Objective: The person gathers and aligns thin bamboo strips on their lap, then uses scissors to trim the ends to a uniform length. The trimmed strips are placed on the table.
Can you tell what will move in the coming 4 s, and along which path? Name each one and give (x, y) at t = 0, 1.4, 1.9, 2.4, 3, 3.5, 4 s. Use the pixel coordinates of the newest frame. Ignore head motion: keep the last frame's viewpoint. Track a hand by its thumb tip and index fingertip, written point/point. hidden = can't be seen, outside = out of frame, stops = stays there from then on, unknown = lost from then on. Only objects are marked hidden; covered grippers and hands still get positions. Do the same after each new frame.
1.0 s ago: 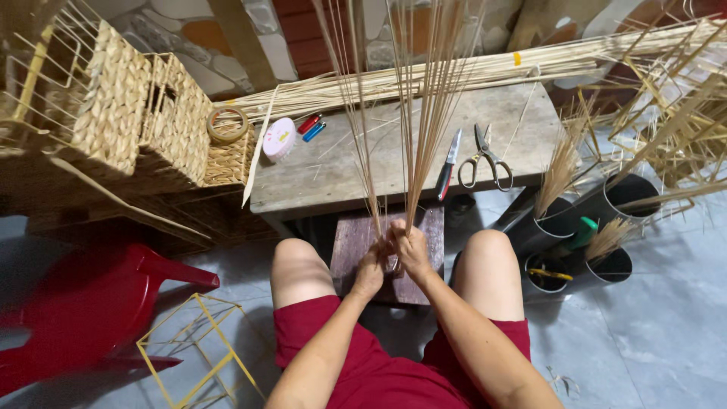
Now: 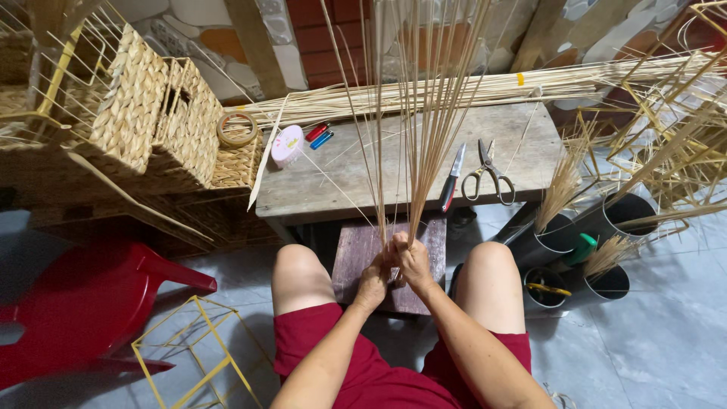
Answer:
thick bunch of thin bamboo strips: (426, 148) (641, 107) (614, 122) (595, 133) (521, 146) (520, 158) (511, 166)
small bunch of thin bamboo strips: (370, 153) (411, 174) (333, 180) (231, 172) (301, 191) (336, 193) (349, 204)
left hand: (394, 250)/(397, 240) (324, 256)/(333, 254) (265, 257)/(272, 253) (245, 257)/(257, 254) (294, 267)/(306, 270) (341, 260)/(351, 263) (351, 264)/(360, 269)
right hand: (393, 227)/(390, 248) outside unknown

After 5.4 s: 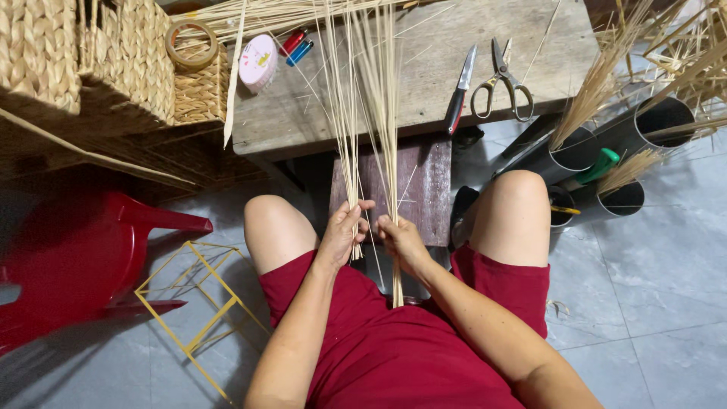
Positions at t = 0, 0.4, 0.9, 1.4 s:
thick bunch of thin bamboo strips: (389, 153) (377, 161) (425, 151) (392, 156)
small bunch of thin bamboo strips: (345, 134) (343, 139) (335, 147) (355, 160)
left hand: (360, 201)/(371, 200) (359, 202)/(370, 199) (348, 218)/(358, 214) (363, 233)/(371, 229)
right hand: (376, 211)/(373, 221) (367, 222)/(364, 226) (400, 196)/(390, 199) (374, 200)/(368, 200)

